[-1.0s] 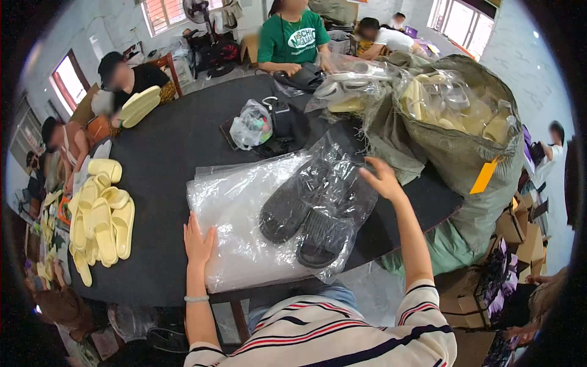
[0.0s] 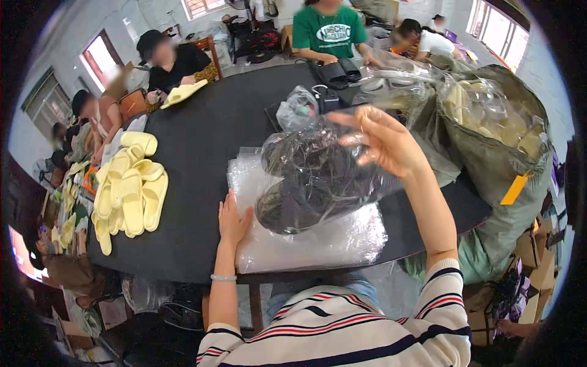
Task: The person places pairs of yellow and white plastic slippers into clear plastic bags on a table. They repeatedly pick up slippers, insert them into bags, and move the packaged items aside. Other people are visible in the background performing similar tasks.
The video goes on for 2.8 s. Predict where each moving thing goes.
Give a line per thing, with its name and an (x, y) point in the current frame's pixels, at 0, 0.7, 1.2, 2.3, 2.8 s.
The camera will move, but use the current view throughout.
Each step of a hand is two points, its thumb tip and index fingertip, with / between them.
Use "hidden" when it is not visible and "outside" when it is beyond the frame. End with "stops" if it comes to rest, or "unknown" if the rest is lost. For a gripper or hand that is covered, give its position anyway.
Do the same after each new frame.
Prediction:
pair of black slippers in clear plastic bag: (316, 179) (319, 204) (321, 202) (305, 205) hidden
left hand: (249, 210)/(230, 190) (248, 210)/(240, 192) (268, 209)/(264, 195) (230, 197)/(231, 197) (228, 213)/(218, 197)
right hand: (368, 117)/(353, 118) (383, 237)/(372, 241) (331, 218)/(324, 189) (295, 211)/(296, 199) (406, 183)/(413, 177)

